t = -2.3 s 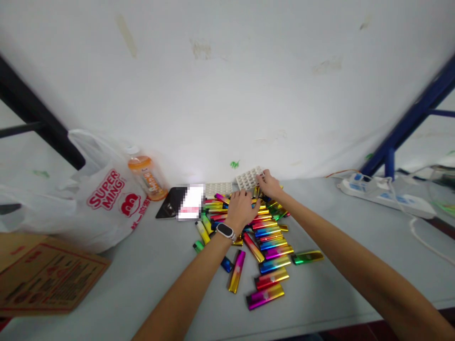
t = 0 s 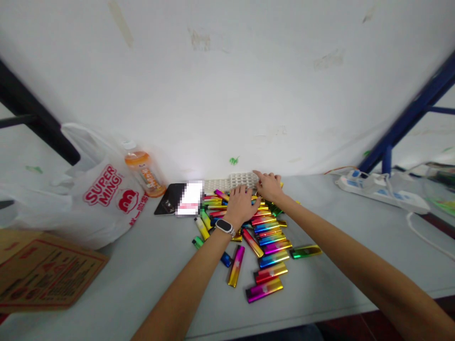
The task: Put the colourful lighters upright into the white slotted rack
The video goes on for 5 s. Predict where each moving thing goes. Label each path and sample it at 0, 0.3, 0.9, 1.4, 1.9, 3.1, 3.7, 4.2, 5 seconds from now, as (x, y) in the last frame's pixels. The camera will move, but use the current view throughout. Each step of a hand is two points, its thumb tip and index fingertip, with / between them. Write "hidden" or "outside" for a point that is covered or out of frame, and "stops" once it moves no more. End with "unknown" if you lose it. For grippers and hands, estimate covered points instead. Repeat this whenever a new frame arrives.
magenta and gold lighter: hidden hidden hidden hidden hidden (238, 195) (240, 187) (253, 208) (256, 214)
left hand: (259, 198)/(252, 195) (260, 198)/(252, 195) (252, 194)/(250, 193) (245, 204)/(248, 199) (224, 203)/(230, 198) (222, 201)/(228, 200) (222, 200)/(227, 199) (235, 206)/(241, 205) (245, 214)/(251, 218)
right hand: (259, 183)/(255, 172) (258, 185)/(252, 178) (257, 183)/(255, 178) (252, 210)/(250, 204) (238, 226)/(233, 211) (239, 201)/(241, 194) (243, 178)/(243, 177) (253, 193)/(247, 204) (255, 198)/(254, 222)

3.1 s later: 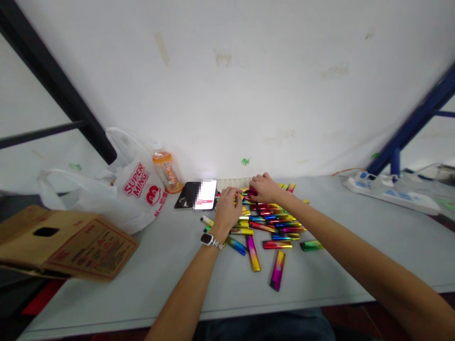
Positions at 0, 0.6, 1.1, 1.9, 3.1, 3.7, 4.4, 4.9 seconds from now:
magenta and gold lighter: (251, 191) (255, 182) (267, 200) (269, 205) (265, 206) (249, 202) (250, 206) (247, 208)
left hand: (238, 195)/(243, 194) (239, 193)/(242, 193) (251, 198)/(256, 198) (260, 205)/(265, 209) (265, 204)/(263, 197) (260, 197)/(258, 203) (259, 200)/(256, 214) (239, 191)/(250, 211)
right hand: (252, 197)/(254, 191) (258, 173)/(257, 174) (268, 186)/(262, 197) (269, 191)/(269, 212) (272, 188)/(256, 203) (278, 189)/(262, 207) (266, 193)/(262, 211) (249, 213)/(243, 208)

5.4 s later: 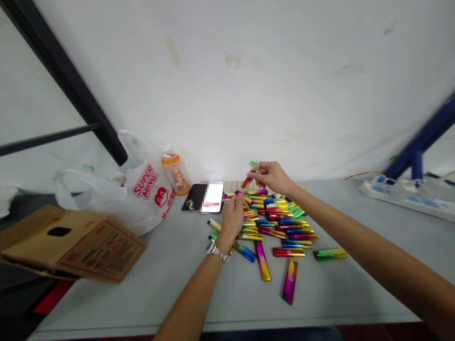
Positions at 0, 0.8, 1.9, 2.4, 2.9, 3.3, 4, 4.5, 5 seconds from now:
magenta and gold lighter: (247, 181) (227, 179) stops
magenta and gold lighter: (242, 196) (242, 196) (242, 196) (242, 188) (281, 198) (278, 205) stops
right hand: (248, 175)/(250, 178) (224, 172)/(226, 174) (235, 181)/(233, 172) (241, 192)/(246, 193) (277, 189)/(275, 199) (275, 198)/(281, 217) (274, 200)/(278, 218) (275, 202)/(277, 218) (274, 201)/(275, 214)

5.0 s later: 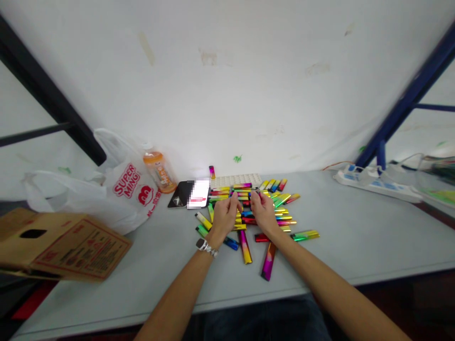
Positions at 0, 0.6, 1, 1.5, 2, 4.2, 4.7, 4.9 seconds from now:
magenta and gold lighter: (254, 196) (237, 188) (216, 172) stops
left hand: (237, 194)/(241, 212) (237, 194)/(240, 212) (235, 194)/(238, 212) (235, 194)/(238, 212) (234, 194)/(235, 209) (218, 185)/(229, 203) (226, 190)/(230, 202) (227, 191)/(230, 202)
right hand: (251, 192)/(253, 204) (234, 181)/(234, 179) (219, 168)/(219, 166) (217, 168)/(213, 169) (217, 173)/(214, 162) (237, 192)/(235, 201) stops

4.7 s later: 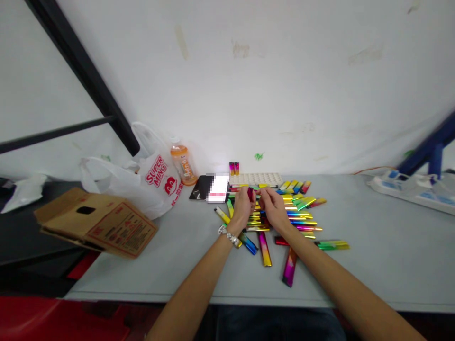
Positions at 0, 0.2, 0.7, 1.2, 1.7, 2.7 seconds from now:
magenta and gold lighter: (251, 195) (251, 195) (247, 189) (245, 161) (243, 167) (245, 166)
left hand: (249, 186)/(253, 200) (249, 187)/(252, 200) (254, 178)/(252, 186) (248, 163)/(251, 159) (245, 167)/(247, 166) (243, 163)/(246, 164)
right hand: (261, 190)/(258, 199) (261, 190)/(259, 200) (263, 189)/(256, 193) (260, 190)/(254, 196) (261, 188)/(256, 196) (262, 191)/(258, 189)

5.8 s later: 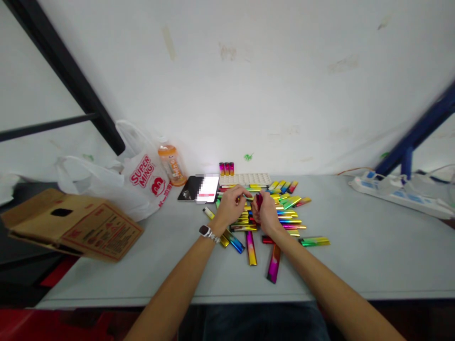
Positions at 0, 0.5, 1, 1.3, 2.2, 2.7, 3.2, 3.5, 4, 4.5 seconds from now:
magenta and gold lighter: hidden hidden (250, 192) (243, 163) (238, 169) stops
magenta and gold lighter: hidden hidden hidden hidden hidden (242, 204) (237, 204) (247, 186) (267, 189) (272, 194)
left hand: (242, 197)/(250, 199) (251, 197)/(253, 196) (251, 187)/(252, 186) (244, 162)/(247, 160) (240, 164)/(239, 169) (235, 164)/(238, 164) (228, 177)/(233, 174) (228, 181)/(233, 179) (242, 187)/(246, 187) (247, 190)/(252, 190)

